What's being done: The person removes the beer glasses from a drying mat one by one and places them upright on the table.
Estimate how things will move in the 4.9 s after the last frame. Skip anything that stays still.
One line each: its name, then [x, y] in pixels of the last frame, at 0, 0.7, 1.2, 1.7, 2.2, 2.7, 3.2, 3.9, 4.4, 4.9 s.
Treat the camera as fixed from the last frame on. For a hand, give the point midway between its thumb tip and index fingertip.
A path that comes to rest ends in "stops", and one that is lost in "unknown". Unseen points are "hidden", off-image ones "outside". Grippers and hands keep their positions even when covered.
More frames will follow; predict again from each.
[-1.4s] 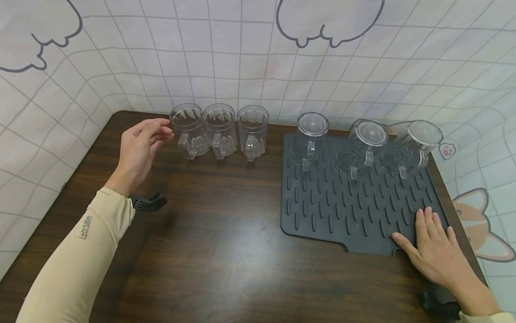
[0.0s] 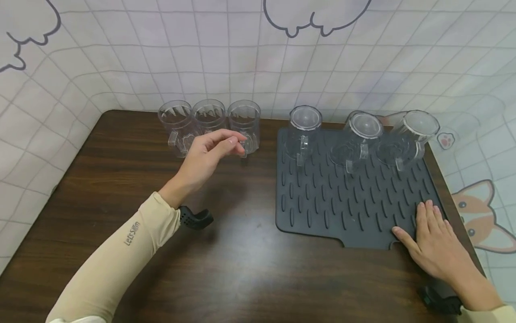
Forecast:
left hand: [241, 142] [277, 151] [294, 156] [319, 162] [353, 181] [374, 181] [389, 171] [402, 165] [408, 165] [410, 164]

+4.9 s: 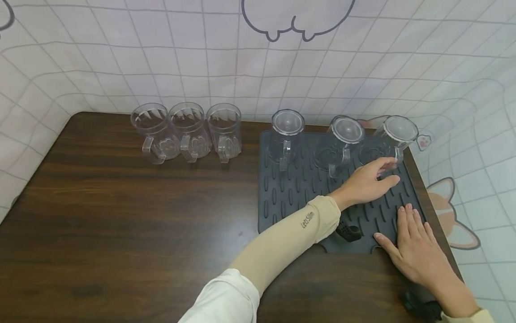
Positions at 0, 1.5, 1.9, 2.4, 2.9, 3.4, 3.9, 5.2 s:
clear beer mug with handle: [387, 143] [394, 158] [398, 163] [401, 168] [397, 172] [395, 180] [393, 184] [372, 194]
left hand: [390, 167] [388, 181] [392, 187] [393, 191] [387, 194] [383, 203] [378, 209] [354, 217]

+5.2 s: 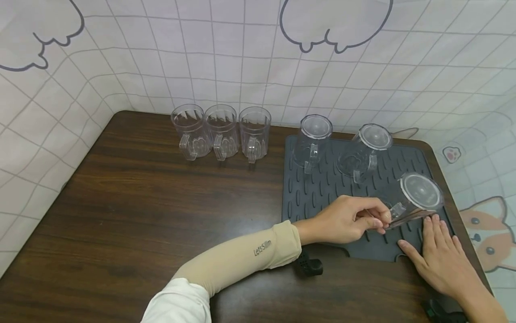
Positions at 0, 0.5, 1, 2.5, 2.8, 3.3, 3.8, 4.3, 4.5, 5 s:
clear beer mug with handle: [401, 197] [399, 201] [395, 201] [363, 190] [360, 194] [350, 195] [343, 199] [338, 201] stops
left hand: [380, 222] [375, 223] [368, 222] [342, 214] [340, 218] [337, 222] [335, 227] [334, 232] [334, 233] [331, 235]

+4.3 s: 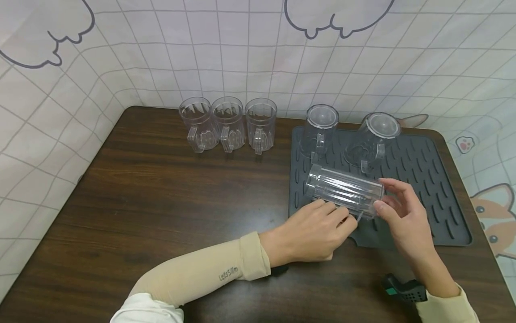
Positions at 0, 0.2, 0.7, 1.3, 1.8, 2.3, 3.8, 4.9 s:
clear beer mug with handle: [345, 191] [343, 191] [342, 190] [347, 187] [355, 180] [356, 170] [339, 167] [339, 169]
left hand: [341, 221] [341, 222] [338, 224] [339, 219] [320, 196] [297, 178] [309, 179] [312, 184]
right hand: [371, 189] [367, 191] [366, 192] [370, 188] [380, 180] [382, 171] [366, 173] [370, 175]

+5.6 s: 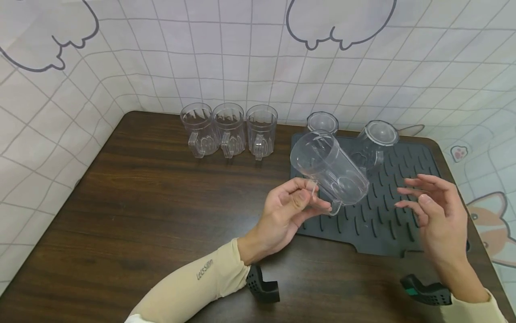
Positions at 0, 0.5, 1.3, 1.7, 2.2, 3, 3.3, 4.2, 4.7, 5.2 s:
clear beer mug with handle: [331, 170] [318, 165] [278, 165] [253, 166] [227, 169] [193, 168] [189, 168] [186, 165] [184, 163] [182, 161]
left hand: [310, 192] [306, 193] [273, 192] [248, 193] [222, 189] [193, 189] [189, 190] [185, 184] [184, 182] [181, 178]
right hand: [409, 184] [448, 186] [422, 215] [421, 219] [422, 223] stops

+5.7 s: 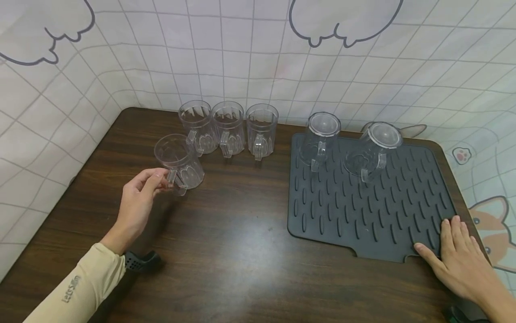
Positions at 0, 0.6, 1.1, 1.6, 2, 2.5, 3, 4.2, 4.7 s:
left hand: [169, 172] [162, 161] [194, 160] [234, 163] [272, 164] [317, 170] [337, 175] [361, 177] [365, 172]

